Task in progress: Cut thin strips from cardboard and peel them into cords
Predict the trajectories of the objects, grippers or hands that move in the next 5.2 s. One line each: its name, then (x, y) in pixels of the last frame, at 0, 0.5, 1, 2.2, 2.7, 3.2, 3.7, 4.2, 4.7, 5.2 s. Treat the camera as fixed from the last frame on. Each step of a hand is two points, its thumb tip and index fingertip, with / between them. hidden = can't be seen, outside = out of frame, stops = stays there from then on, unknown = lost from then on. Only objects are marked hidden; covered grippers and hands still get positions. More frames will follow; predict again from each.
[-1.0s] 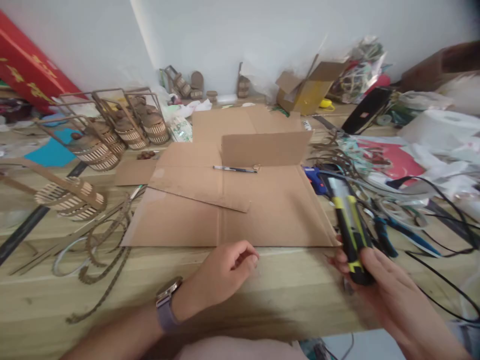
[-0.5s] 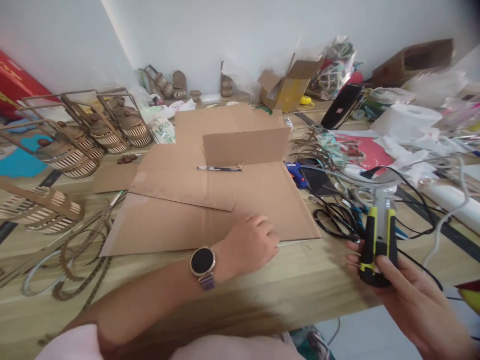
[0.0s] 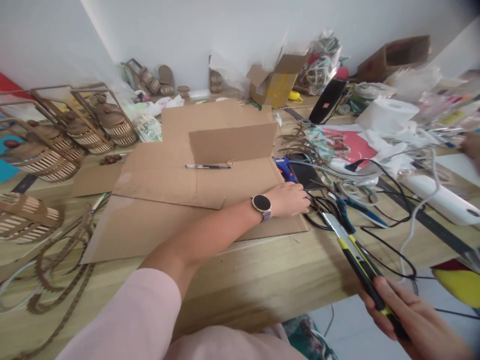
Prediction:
yellow and black utility knife: (363, 270) (360, 278) (353, 271) (342, 271) (346, 262) (341, 263) (341, 255) (338, 252) (348, 249) (349, 251)
left hand: (307, 211)/(299, 207) (306, 218)/(295, 216) (305, 217)/(294, 217) (270, 248)/(286, 233) (282, 241)/(293, 223) (284, 238)/(294, 223) (241, 246)/(254, 228) (241, 247)/(254, 229) stops
right hand: (360, 280)/(365, 300) (360, 293)/(356, 270) (354, 284)/(342, 259) (347, 286)/(337, 254) (347, 271)/(340, 244) (342, 274)/(335, 247) (340, 262)/(336, 238) (337, 261)/(334, 238) (348, 257)/(339, 237) (353, 263)/(339, 238)

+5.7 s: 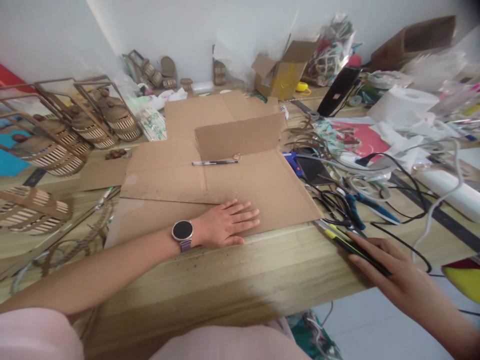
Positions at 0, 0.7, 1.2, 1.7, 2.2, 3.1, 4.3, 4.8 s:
yellow and black utility knife: (353, 247) (341, 241) (331, 251) (321, 248) (320, 248) (296, 256) hidden hidden
brown cardboard cord: hidden hidden hidden hidden hidden hidden (140, 298) (123, 305)
left hand: (246, 243)/(259, 223) (254, 244)/(265, 221) (254, 243)/(266, 221) (262, 244)/(270, 220) (241, 239)/(251, 217) unknown
right hand: (353, 254)/(343, 233) (344, 253)/(336, 232) (331, 258)/(325, 234) (323, 258)/(318, 234) (322, 259)/(317, 235) (302, 270)/(296, 244) unknown

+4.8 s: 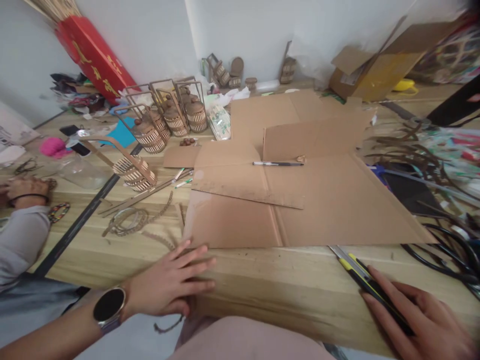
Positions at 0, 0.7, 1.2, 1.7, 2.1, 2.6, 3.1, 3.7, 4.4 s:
yellow and black utility knife: hidden (367, 285) (381, 273) (382, 272) (369, 280) (351, 273) (327, 276) (325, 278) (331, 275)
brown cardboard cord: (182, 262) (148, 247) (158, 217) stops
left hand: (188, 306)/(210, 276) (170, 233)/(190, 222) (234, 248)/(250, 231) (261, 240)/(275, 219) (261, 241)/(276, 219) unknown

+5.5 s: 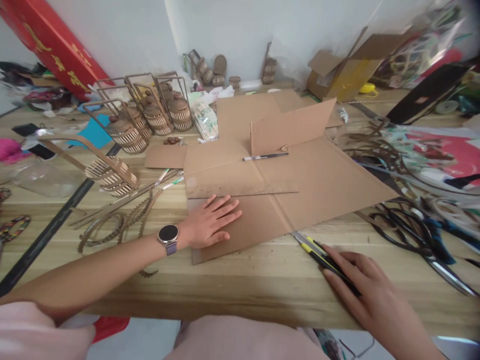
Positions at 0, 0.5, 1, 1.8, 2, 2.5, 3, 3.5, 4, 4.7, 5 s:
yellow and black utility knife: (325, 261) (327, 261) (324, 263) (312, 264) (312, 268) (322, 265) (311, 267) (316, 271) (325, 268) (327, 264) (333, 271)
right hand: (328, 273)/(320, 246) (330, 270)/(320, 243) (325, 273)/(318, 246) (312, 280)/(314, 251) (311, 283)/(315, 252) (320, 274)/(316, 250) (311, 280)/(311, 250) (315, 282)/(312, 251) (331, 280)/(317, 252) (338, 275)/(318, 251) (346, 284)/(325, 256)

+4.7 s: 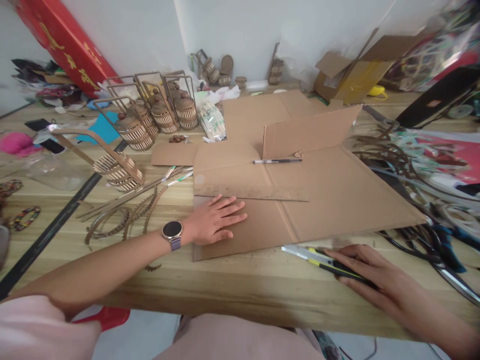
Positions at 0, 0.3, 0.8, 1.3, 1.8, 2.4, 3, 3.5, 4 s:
yellow and black utility knife: (330, 266) (336, 273) (366, 281) (363, 281) (359, 282) (339, 282) (331, 283) (337, 288) (328, 286)
right hand: (341, 277)/(320, 252) (348, 287)/(328, 258) (382, 297)/(362, 265) (371, 299)/(356, 266) (366, 300)/(353, 264) (347, 298)/(335, 264) (335, 301)/(330, 266) (340, 305)/(336, 272) (331, 306)/(332, 271)

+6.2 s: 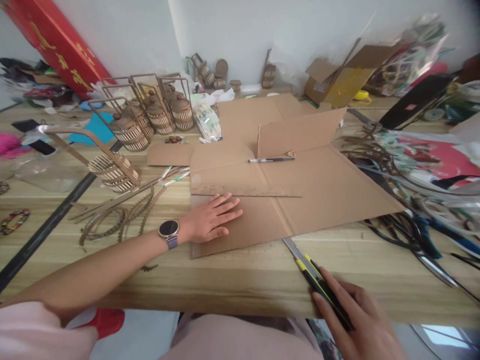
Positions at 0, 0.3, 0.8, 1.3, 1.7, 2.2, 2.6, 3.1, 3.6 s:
yellow and black utility knife: (317, 281) (295, 277) (285, 273) (263, 276) (241, 274) (217, 279) (257, 277) (264, 277) (268, 277)
right hand: (319, 299)/(318, 266) (299, 291)/(295, 258) (290, 288)/(283, 258) (268, 287)/(260, 260) (251, 281)/(241, 260) (235, 288)/(221, 272) (269, 289)/(255, 266) (274, 291)/(261, 263) (277, 290)/(264, 261)

